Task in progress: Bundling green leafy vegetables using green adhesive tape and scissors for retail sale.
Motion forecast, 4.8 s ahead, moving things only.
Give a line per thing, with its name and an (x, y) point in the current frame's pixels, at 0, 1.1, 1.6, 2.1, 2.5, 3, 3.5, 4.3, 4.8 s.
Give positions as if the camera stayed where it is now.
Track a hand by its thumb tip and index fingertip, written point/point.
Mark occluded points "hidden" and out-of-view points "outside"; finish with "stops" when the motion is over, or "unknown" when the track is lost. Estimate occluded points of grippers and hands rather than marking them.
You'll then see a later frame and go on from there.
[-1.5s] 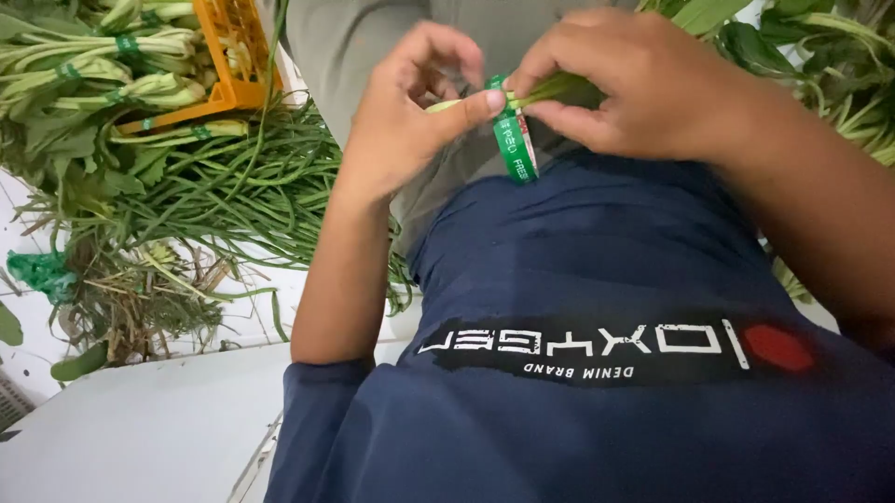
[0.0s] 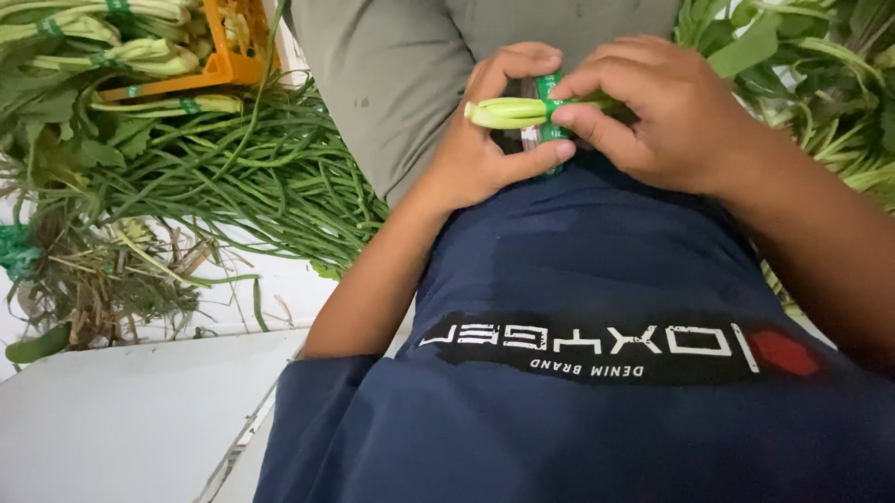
green printed tape roll: (538, 126) (536, 124) (541, 116) (544, 117) (548, 111) (567, 194) (537, 216) (549, 128) (524, 137)
thin bunch of leafy greens: (587, 108) (590, 100) (586, 110) (599, 110) (604, 103) (633, 290) (687, 171) (587, 150) (578, 100)
left hand: (566, 153)/(553, 70) (566, 140)/(550, 62) (569, 140)/(550, 58) (571, 143)/(553, 60) (576, 142)/(551, 52) (630, 231)/(634, 189) (642, 295)/(612, 310) (543, 240)/(538, 145) (524, 152)/(509, 131)
right hand: (563, 115)/(564, 95) (572, 130)/(569, 94) (583, 113)/(569, 101) (590, 139)/(577, 103) (597, 113)/(589, 95) (663, 289)/(657, 290) (692, 377)/(642, 339) (578, 164)/(575, 152) (606, 97)/(558, 42)

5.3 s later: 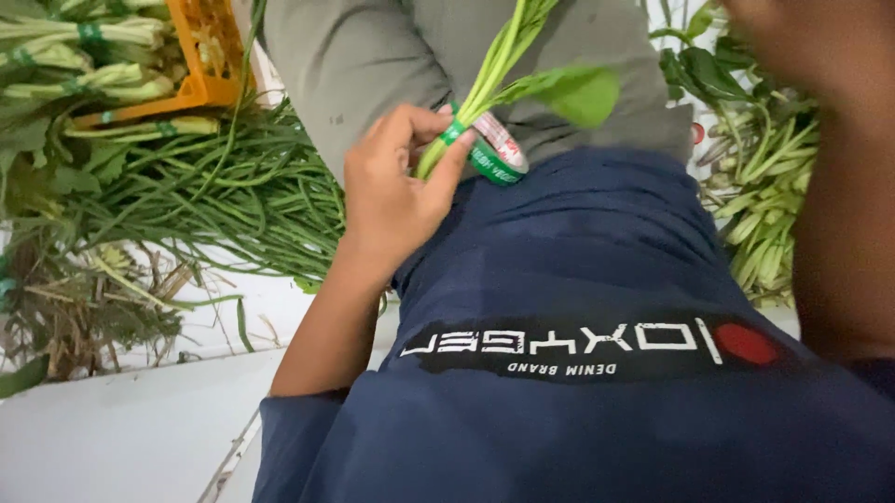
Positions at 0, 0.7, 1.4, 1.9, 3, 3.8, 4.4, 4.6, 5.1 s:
green printed tape roll: (487, 145) (498, 141) (501, 136) (508, 142) (510, 123) (527, 119) (527, 119) (525, 120) (535, 127)
thin bunch of leafy greens: (503, 70) (536, 62) (558, 48) (583, 67) (472, 20) hidden hidden hidden hidden
black and orange scissors: (695, 134) (706, 146) (825, 80) (626, 138) (604, 119) (547, 122) (700, 54) (700, 99) (713, 141)
left hand: (465, 141)/(447, 129) (472, 116)/(466, 106) (477, 98)/(476, 87) (496, 107)/(492, 95) (455, 38)/(476, 48) unknown

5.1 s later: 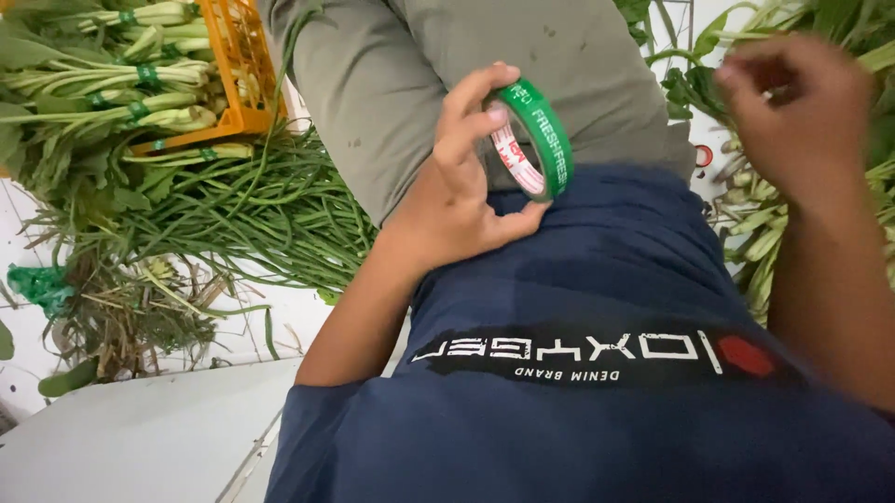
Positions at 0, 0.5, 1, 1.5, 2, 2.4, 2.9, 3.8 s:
green printed tape roll: (529, 140) (542, 150) (563, 156) (554, 166) (530, 151) (528, 144) stops
left hand: (548, 191)/(500, 116) (557, 215)/(502, 109) (545, 179)/(562, 123) (537, 163)/(557, 137) (537, 187)/(538, 122) (538, 176)/(525, 147) (531, 166)/(513, 157) (513, 155)/(511, 152)
right hand: (726, 78)/(738, 73) (624, 234)/(636, 206) (582, 206)/(573, 191) (575, 207)/(566, 192) (544, 208)/(545, 187) (544, 208)/(542, 188) (542, 208)/(540, 182) (532, 206)/(544, 185)

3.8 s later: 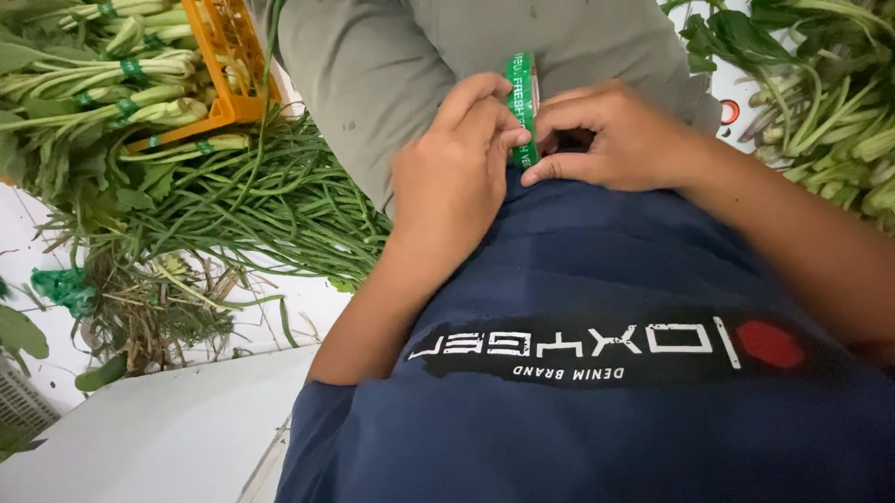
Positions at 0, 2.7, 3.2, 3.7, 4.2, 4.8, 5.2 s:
green printed tape roll: (523, 112) (526, 129) (521, 132) (528, 131) (522, 129) (528, 131) (529, 132)
thick-stemmed bunch of leafy greens: hidden hidden hidden (820, 59) (608, 38) (596, 43) (578, 61)
left hand: (509, 132)/(506, 129) (507, 87)/(500, 80) (500, 90)/(495, 81) (513, 92)/(507, 75) (512, 91)/(501, 81) (518, 90)/(508, 81) (516, 85)/(506, 70)

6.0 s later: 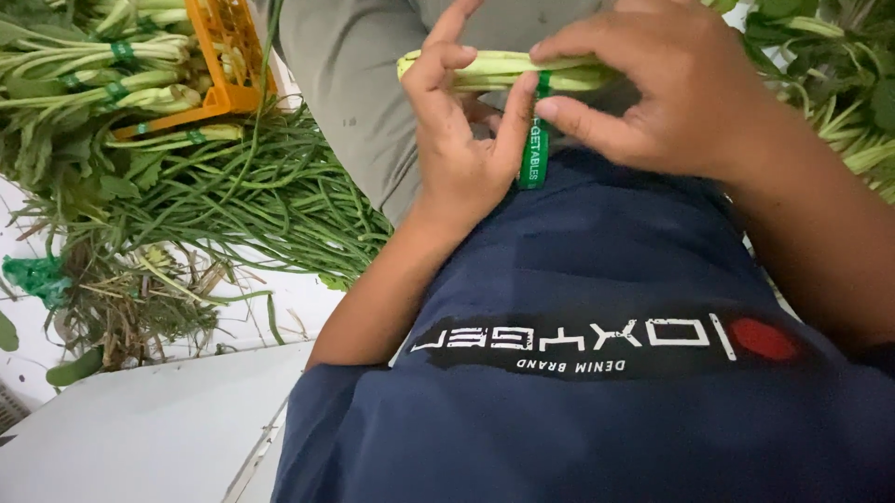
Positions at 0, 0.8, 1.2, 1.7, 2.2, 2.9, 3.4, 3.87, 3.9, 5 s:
green printed tape roll: (531, 136) (536, 102) (528, 116) (528, 125) (519, 110) (533, 115) (533, 107) (532, 111) (532, 110) (551, 118)
thick-stemmed bunch of leafy greens: (587, 73) (603, 58) (589, 76) (577, 92) (571, 74) (581, 97) (577, 89) (576, 87) (577, 87) (604, 105)
left hand: (534, 85)/(465, 58) (527, 120)/(404, 43) (554, 109)/(542, 43) (549, 116)/(532, 42) (534, 103)/(530, 58) (557, 128)/(548, 58) (548, 115)/(551, 67) (554, 122)/(548, 60) (554, 122)/(549, 61) (584, 152)/(574, 71)
right hand: (555, 104)/(549, 51) (574, 60)/(564, 38) (559, 77)/(554, 59) (556, 67)/(542, 74) (540, 92)/(537, 59) (558, 110)/(560, 92) (558, 113)/(546, 80) (568, 98)/(545, 59) (568, 100)/(546, 59) (589, 125)/(587, 81)

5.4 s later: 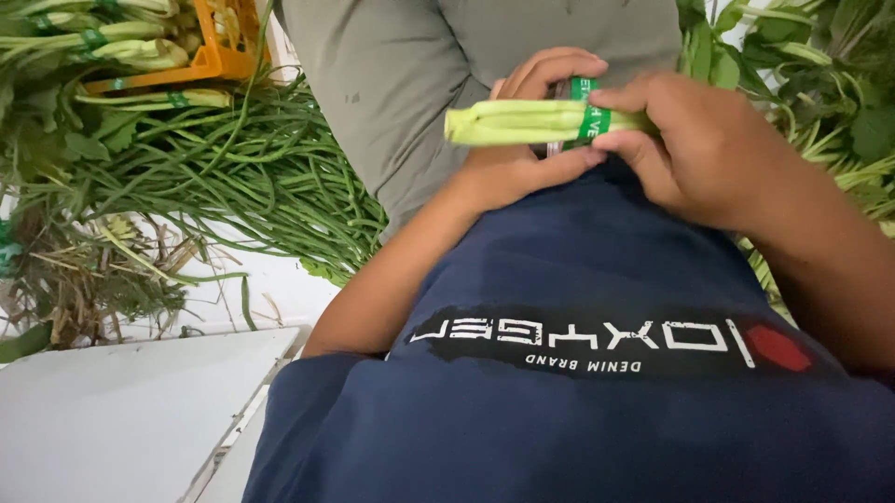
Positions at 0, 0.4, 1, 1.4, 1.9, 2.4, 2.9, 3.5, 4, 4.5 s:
green printed tape roll: (575, 112) (572, 109) (574, 114) (574, 107) (572, 104) (570, 99) (578, 101) (576, 124) (569, 134) (584, 122)
thick-stemmed bunch of leafy greens: (626, 120) (624, 133) (636, 140) (635, 114) (635, 127) (630, 146) (629, 139) (624, 139) (609, 142) (671, 51)
left hand: (596, 158)/(597, 72) (600, 159)/(593, 70) (600, 168)/(596, 75) (596, 159)/(591, 60) (601, 158)/(586, 58) (599, 163)/(573, 57) (594, 160)/(583, 100) (589, 170)/(584, 97) (584, 175)/(587, 73) (578, 111)/(569, 86)
right hand: (606, 141)/(609, 98) (611, 143)/(604, 112) (610, 177)/(604, 140) (611, 121)/(609, 102) (616, 132)/(603, 109) (618, 146)/(601, 134) (618, 140)/(594, 119) (613, 134)/(591, 129) (603, 120)/(594, 127) unknown

